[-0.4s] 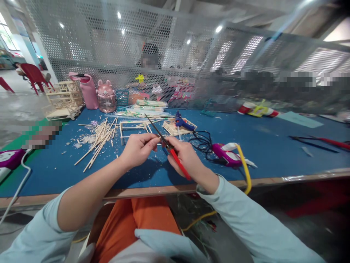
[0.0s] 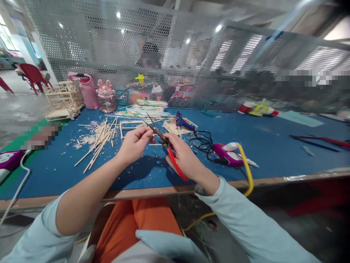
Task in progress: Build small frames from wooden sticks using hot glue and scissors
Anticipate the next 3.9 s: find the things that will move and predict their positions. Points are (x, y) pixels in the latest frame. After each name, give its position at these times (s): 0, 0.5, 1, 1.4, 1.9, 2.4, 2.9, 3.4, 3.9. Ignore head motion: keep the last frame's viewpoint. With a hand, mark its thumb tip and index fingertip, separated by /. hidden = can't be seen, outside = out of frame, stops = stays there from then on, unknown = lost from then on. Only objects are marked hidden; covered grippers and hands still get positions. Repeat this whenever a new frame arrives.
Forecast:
scissors with red and yellow handles: (169, 148) (168, 148) (170, 149) (167, 147) (169, 149) (175, 147) (199, 171) (195, 153) (195, 153)
long wooden stick: (153, 133) hidden hidden hidden hidden (160, 136) (159, 142) (154, 143) (151, 159)
left hand: (155, 130)/(155, 138) (157, 135)/(160, 135) (157, 136)/(159, 136) (155, 133)/(158, 136) (156, 135)/(157, 138) (154, 135)/(157, 140) (154, 145)/(160, 140) (152, 146)/(155, 142) (117, 131)/(118, 126)
right hand: (169, 154)/(159, 141) (165, 152)/(159, 137) (167, 151)/(159, 141) (164, 151)/(156, 138) (165, 153)/(158, 137) (172, 148)/(169, 140) (199, 174)/(199, 171) (156, 146)/(154, 147) (164, 158)/(158, 158)

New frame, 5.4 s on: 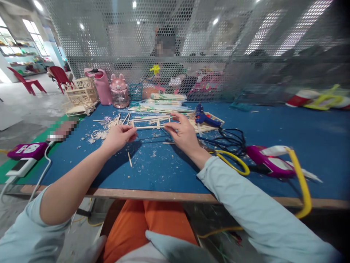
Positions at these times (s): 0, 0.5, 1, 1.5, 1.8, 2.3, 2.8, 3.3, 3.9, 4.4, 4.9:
long wooden stick: (150, 127) (150, 128) (151, 128) (153, 130) (153, 131) (154, 131) (152, 136) (152, 138) (153, 132) stops
left hand: (138, 129)/(138, 132) (138, 128)/(137, 133) (140, 128)/(136, 134) (141, 130)/(138, 135) (140, 131)/(138, 136) (140, 132)/(138, 137) (139, 139)/(137, 143) (138, 139)/(138, 141) (137, 134)/(135, 138) (138, 135)/(137, 139) (140, 137)/(140, 132)
right hand: (165, 127)/(162, 127) (164, 128)/(164, 122) (168, 127)/(167, 125) (170, 130)/(171, 128) (170, 131)/(171, 129) (169, 132)/(171, 129) (167, 137)/(169, 135) (166, 138)/(169, 137) (170, 133)/(169, 133) (169, 136)/(168, 129) (169, 131)/(169, 129)

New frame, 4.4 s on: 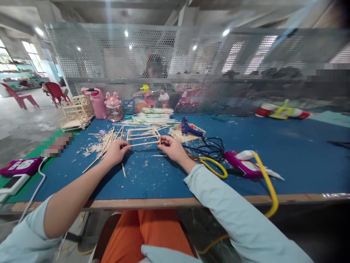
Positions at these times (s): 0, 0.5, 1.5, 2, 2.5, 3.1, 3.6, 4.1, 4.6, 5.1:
scissors with red and yellow handles: (203, 161) (203, 161) (203, 161) (203, 161) (204, 168) (182, 159) (168, 160) (165, 158) (182, 148) (174, 150)
long wooden stick: (144, 144) (144, 143) (152, 154) (170, 160) (154, 146) (154, 146) (152, 151) (143, 149) (155, 148) (161, 155)
small wooden stick frame: (144, 137) (143, 137) (136, 140) stops
left hand: (131, 146)/(130, 150) (132, 148)/(132, 143) (129, 154)/(129, 152) (170, 161)/(169, 166) (154, 147)/(158, 151) (158, 145)/(159, 149) (157, 149)/(156, 155) (135, 131)/(135, 133) (144, 139)/(141, 138) (159, 154)/(163, 158)
right hand: (158, 146)/(157, 140) (158, 142)/(158, 140) (166, 151)/(165, 155) (177, 161)/(173, 160) (220, 180)/(205, 162) (178, 169)/(174, 157) (158, 167)/(162, 154) (154, 159)/(159, 155) (167, 150)/(175, 143) (160, 154)/(165, 147)

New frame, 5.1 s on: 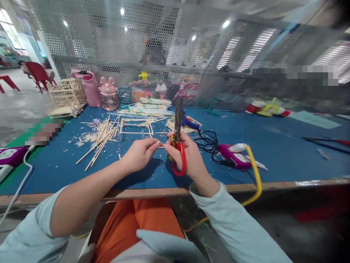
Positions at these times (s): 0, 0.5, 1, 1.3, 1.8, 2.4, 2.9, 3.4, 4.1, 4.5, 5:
scissors with red and yellow handles: (178, 140) (170, 152) (172, 154) (172, 155) (177, 158) (176, 161) (185, 150) (204, 163) (222, 166) stops
long wooden stick: (161, 145) (155, 145) (156, 147) (156, 148) (159, 149) (158, 150) (160, 147) (157, 146) (150, 135) (139, 141) (147, 132)
left hand: (160, 145)/(163, 148) (156, 141)/(155, 152) (159, 144)/(157, 156) (157, 146)/(153, 158) (158, 147)/(155, 159) (157, 148)/(154, 160) (158, 144)/(166, 142) (156, 146)/(161, 139) (144, 131)/(147, 122) (119, 140)/(119, 140) (133, 122)/(137, 125)
right hand: (162, 145)/(166, 138) (156, 162)/(161, 145) (168, 159)/(161, 146) (172, 161)/(161, 149) (174, 162)/(163, 153) (173, 164)/(162, 156) (174, 152)/(177, 141) (206, 165)/(204, 162) (159, 136)/(156, 138) (154, 143)/(153, 145) (162, 132)/(160, 133)

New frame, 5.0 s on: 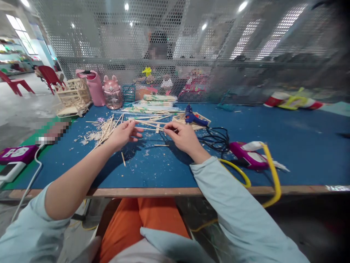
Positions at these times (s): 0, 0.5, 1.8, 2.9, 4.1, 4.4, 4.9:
scissors with red and yellow handles: (227, 166) (227, 166) (227, 166) (227, 166) (210, 162) (211, 165) (224, 179)
left hand: (135, 120)/(140, 123) (131, 124)/(135, 126) (135, 126)/(134, 130) (132, 128)/(134, 131) (133, 137)/(133, 139) (133, 135)/(133, 139) (133, 133)/(133, 136)
right hand: (165, 129)/(164, 131) (163, 131)/(159, 132) (163, 130)/(169, 127) (162, 131)/(169, 127) (215, 160)/(208, 157) (213, 168)/(211, 159) (226, 177)/(216, 166)

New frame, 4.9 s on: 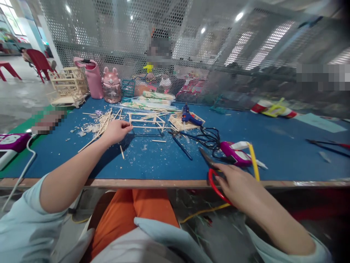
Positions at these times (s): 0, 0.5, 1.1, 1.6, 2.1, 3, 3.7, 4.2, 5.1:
scissors with red and yellow handles: (215, 172) (216, 161) (216, 161) (205, 156) (208, 155) (213, 154) stops
long wooden stick: (147, 128) (145, 128) (147, 125) (147, 125) (146, 119) stops
small wooden stick frame: (147, 123) (147, 123) (147, 123) (147, 123) (147, 123) (146, 117) stops
blue-handled cutting pliers: (182, 140) (177, 136) (169, 131) (169, 137) stops
left hand: (132, 128)/(132, 131) (132, 129)/(132, 132) (133, 126)/(132, 130) (133, 126)/(133, 129) (132, 120)/(131, 124) (131, 123)/(130, 127) (131, 121)/(131, 121) stops
right hand: (215, 172)/(207, 163) (181, 148)/(185, 150) (164, 141)/(168, 144) (200, 169)/(202, 159) (165, 111)/(162, 114) (158, 120)/(159, 122) stops

